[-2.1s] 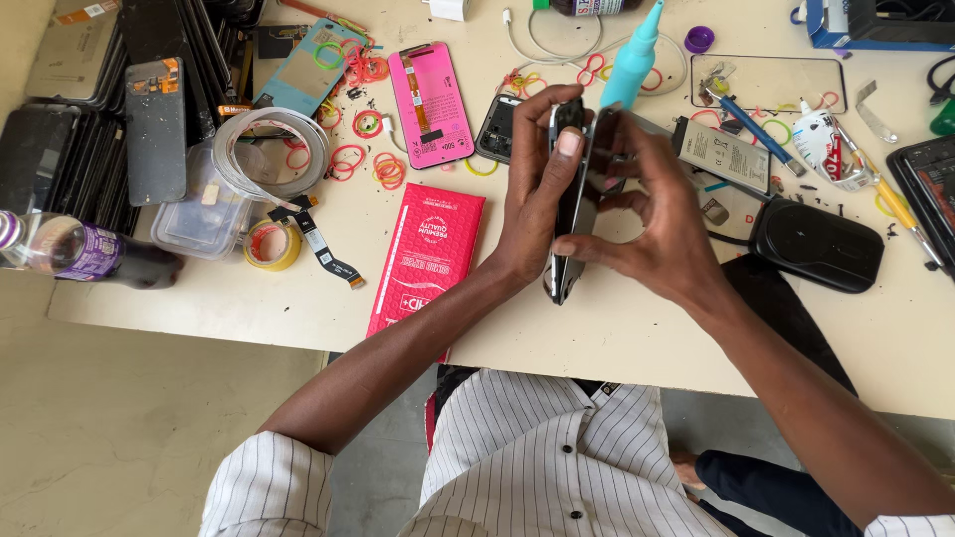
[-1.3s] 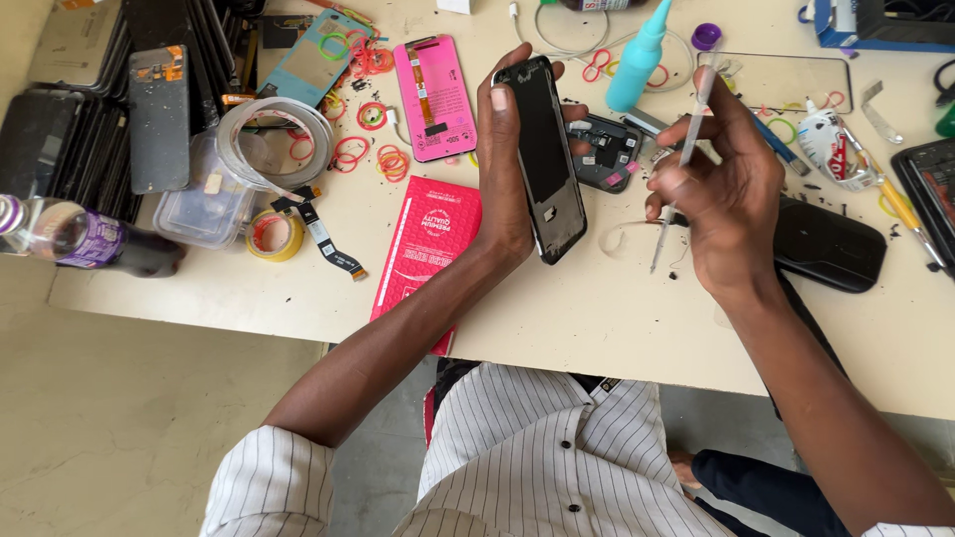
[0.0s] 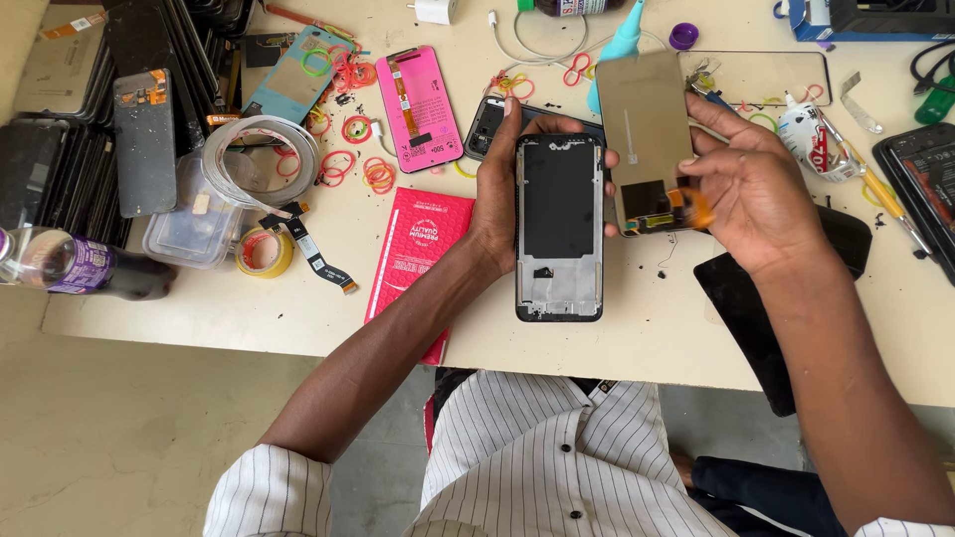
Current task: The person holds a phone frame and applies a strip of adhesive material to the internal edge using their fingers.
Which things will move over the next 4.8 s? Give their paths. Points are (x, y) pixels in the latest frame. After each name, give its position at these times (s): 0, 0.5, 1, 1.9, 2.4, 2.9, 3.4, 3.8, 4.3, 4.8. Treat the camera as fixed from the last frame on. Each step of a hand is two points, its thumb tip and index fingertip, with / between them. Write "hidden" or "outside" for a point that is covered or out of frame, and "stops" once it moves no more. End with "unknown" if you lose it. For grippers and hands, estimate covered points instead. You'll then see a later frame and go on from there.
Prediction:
black and silver phone frame: (561, 227) (548, 229) (546, 232) (551, 230) (557, 248) (575, 264) (588, 278) (622, 289) (610, 302) (636, 296)
cracked display panel with orange flex cable: (649, 142) (591, 229) (587, 239) (639, 205) (661, 205) (711, 53) stops
small flat blade case: hidden hidden hidden hidden hidden (688, 190) (688, 190) (688, 190) (678, 186) (669, 181)
left hand: (505, 99)/(575, 135) (520, 102)/(569, 137) (529, 104)/(573, 137) (532, 107)/(584, 142) (554, 125)/(598, 162) (575, 165)/(636, 182) (623, 178)/(636, 199) (602, 229)/(631, 203) (555, 315)/(648, 221) (576, 327)/(617, 240)
right hand: (694, 168)/(673, 100) (638, 247)/(633, 211) (615, 239)/(588, 197) (700, 117)/(537, 208) (685, 176)/(656, 133) (785, 75)/(819, 6) (727, 177)/(709, 147) (720, 172)/(709, 139) (649, 240)/(657, 225) (652, 153)/(643, 118)

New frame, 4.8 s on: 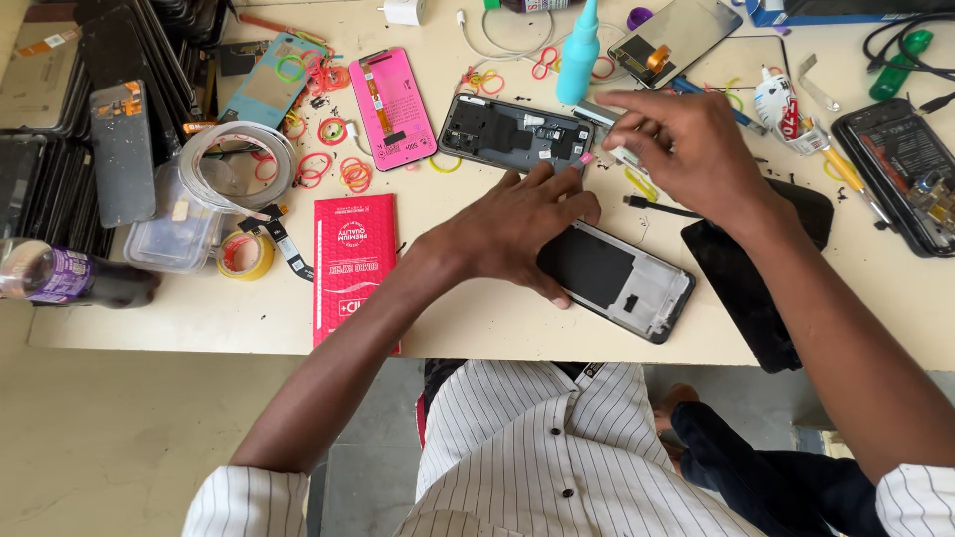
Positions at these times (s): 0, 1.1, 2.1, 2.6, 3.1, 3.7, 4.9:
black and silver phone frame: (609, 277) (605, 271) (598, 242) (561, 248) stops
small thin metal blade: hidden (585, 160) (581, 106) (530, 215) (498, 266) (498, 269) (499, 275)
left hand: (553, 310)/(588, 224) (550, 246)/(578, 186) (587, 301)/(613, 202) (527, 218)/(537, 201) (529, 212)/(534, 206) (530, 208)/(534, 205) (534, 217)/(538, 207)
right hand: (616, 136)/(605, 103) (597, 140)/(601, 127) (586, 115)/(582, 98) (558, 219)/(548, 221) (513, 271)/(504, 260) stops

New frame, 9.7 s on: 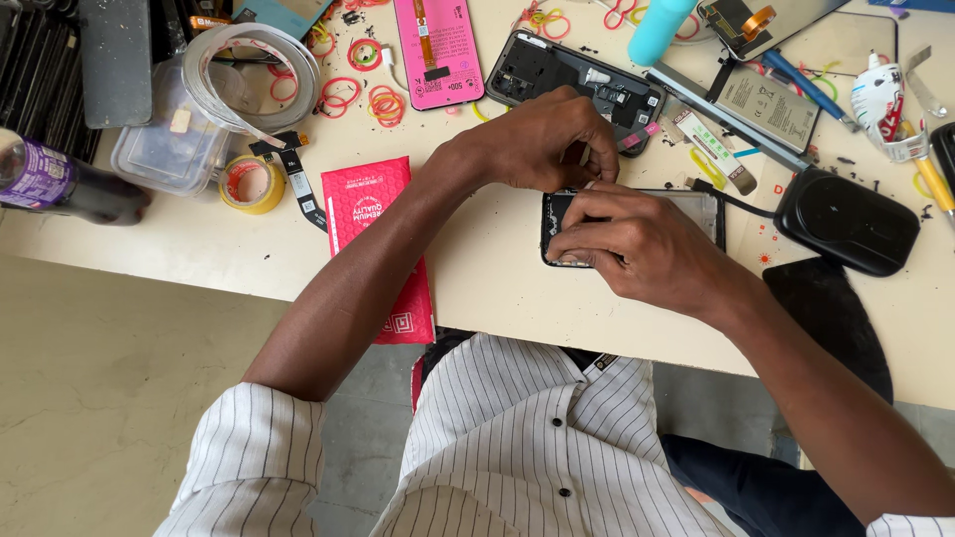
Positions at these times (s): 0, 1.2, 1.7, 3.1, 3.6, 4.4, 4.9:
black and silver phone frame: (633, 228) (639, 239) (637, 245) (626, 267) (633, 259) (633, 254) (646, 223)
small thin metal blade: hidden hidden hidden hidden (620, 154) (627, 169) (638, 144)
left hand: (583, 180)/(601, 180) (582, 188)/(616, 183) (589, 180)/(603, 175) (595, 188)/(607, 174) (613, 130)/(607, 147) (593, 182)/(587, 172) (622, 117)/(618, 120)
right hand: (577, 253)/(555, 251) (569, 248)/(555, 241) (562, 243)/(555, 230) (572, 230)/(557, 227) (627, 163)/(630, 148) (635, 176)/(641, 169) (652, 148)/(662, 140)

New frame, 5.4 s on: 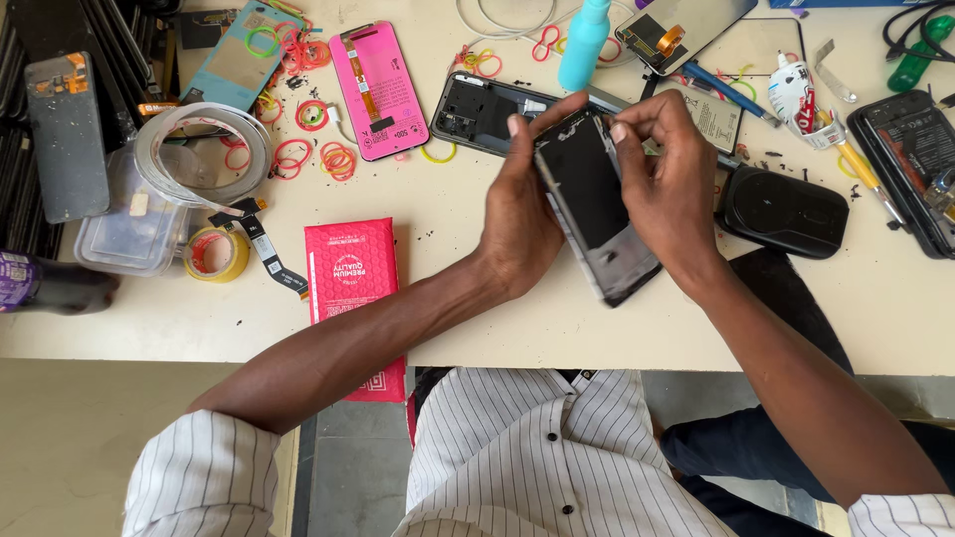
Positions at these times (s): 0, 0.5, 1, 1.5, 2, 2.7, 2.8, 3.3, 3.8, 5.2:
black and silver phone frame: (600, 203) (596, 204) (595, 210) (591, 211) (587, 210) (588, 212) (588, 211) (587, 217) (585, 238) (587, 237)
small thin metal blade: (607, 125) (589, 135) (543, 163) (541, 169) (537, 170) (539, 170) (538, 169) (532, 179) (540, 172) (545, 163)
left hand: (509, 118)/(581, 99) (505, 119)/(578, 103) (514, 127)/(591, 119) (521, 129)/(600, 129) (527, 135)/(593, 133) (533, 137)/(600, 112) (532, 137)/(600, 119) (536, 139)/(601, 139) (531, 129)/(577, 166) (532, 136)/(588, 158)
right hand: (618, 125)/(622, 126) (604, 143)/(605, 134) (554, 168)/(552, 145) (556, 176)/(554, 155) (550, 177)/(551, 154) (554, 176)/(552, 154) (554, 176)/(552, 155) (549, 184)/(544, 164) (554, 175)/(549, 156) (558, 169)/(557, 144)

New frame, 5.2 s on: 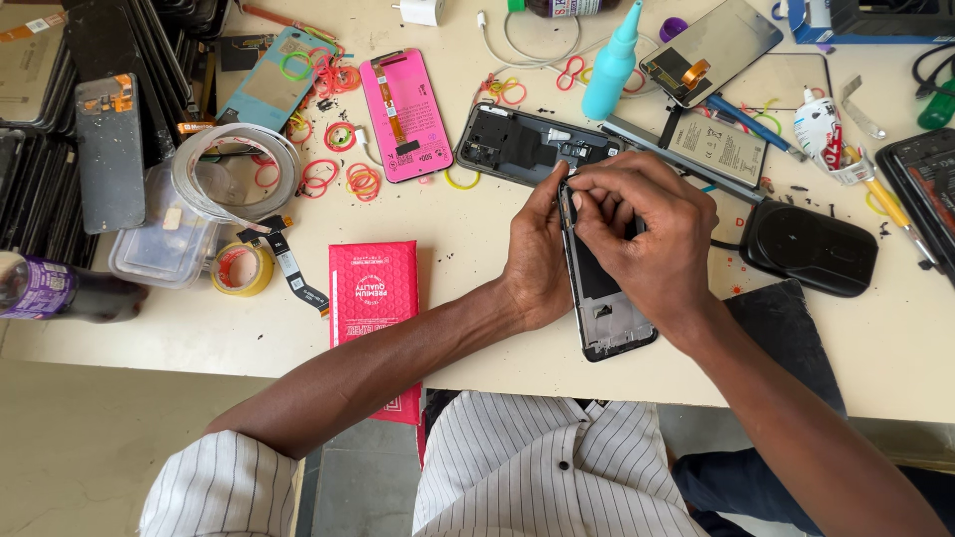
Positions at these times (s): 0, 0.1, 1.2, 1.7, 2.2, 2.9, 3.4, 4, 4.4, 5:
small thin metal blade: (570, 194) (569, 198) (585, 186) (572, 193) (581, 186) (576, 191) (580, 189) (578, 184) (566, 228) (575, 183)
right hand: (582, 200)/(583, 177) (582, 207)/(578, 189) (599, 191)/(595, 176) (583, 200)/(581, 184) (594, 194)/(590, 177) (588, 197)/(586, 180) (591, 196)/(590, 179) (592, 189)/(588, 173) (581, 227)/(571, 212) (588, 188)/(585, 170)

